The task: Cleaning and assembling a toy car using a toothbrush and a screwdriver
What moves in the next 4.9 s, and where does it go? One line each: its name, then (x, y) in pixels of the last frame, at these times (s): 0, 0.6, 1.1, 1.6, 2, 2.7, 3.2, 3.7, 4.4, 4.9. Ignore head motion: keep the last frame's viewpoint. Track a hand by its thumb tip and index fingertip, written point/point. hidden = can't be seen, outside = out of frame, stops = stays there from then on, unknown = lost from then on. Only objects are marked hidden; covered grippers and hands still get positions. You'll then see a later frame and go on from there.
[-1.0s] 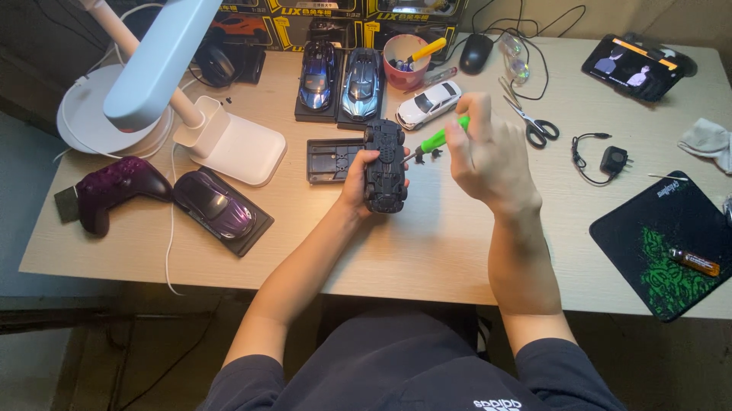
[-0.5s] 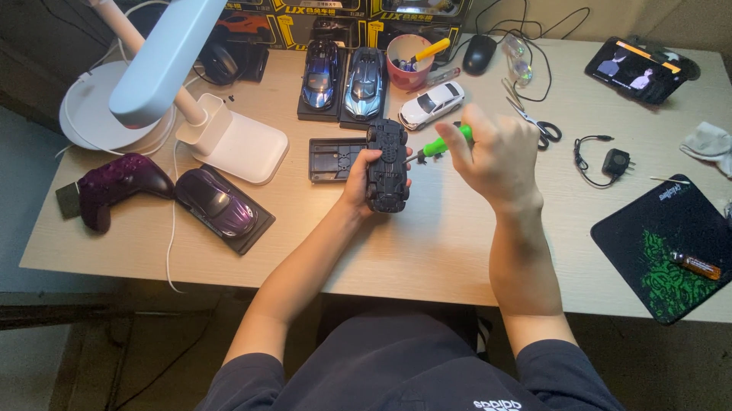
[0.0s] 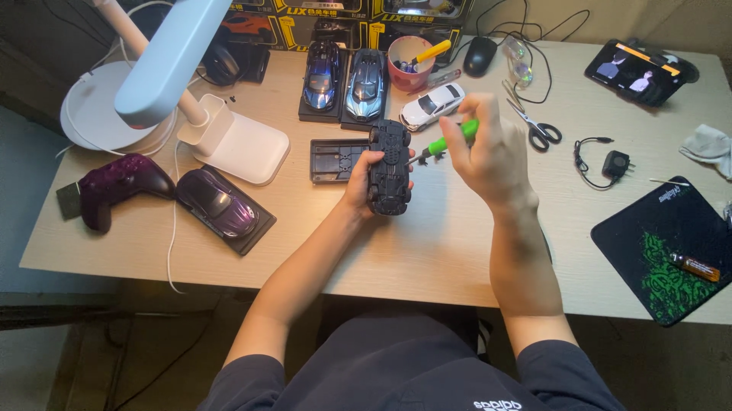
right hand: (445, 120)/(465, 114) (459, 121)/(466, 121) (446, 133)/(458, 126) (456, 127)/(465, 121) (456, 125)/(468, 129) (431, 136)/(466, 140) (436, 126)/(474, 142) (443, 123)/(466, 122) (455, 133)/(462, 124) (454, 135)/(467, 125)

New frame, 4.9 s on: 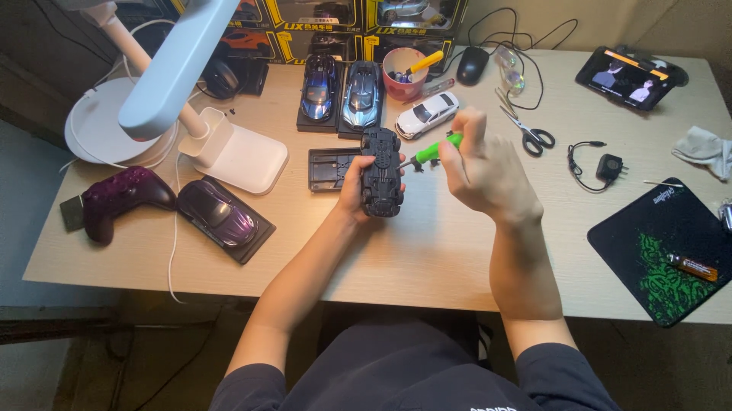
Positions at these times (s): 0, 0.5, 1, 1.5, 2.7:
right hand: (445, 140)/(458, 131) (439, 140)/(451, 138) (431, 135)/(460, 154) (436, 137)/(453, 133) (437, 141)/(466, 142)

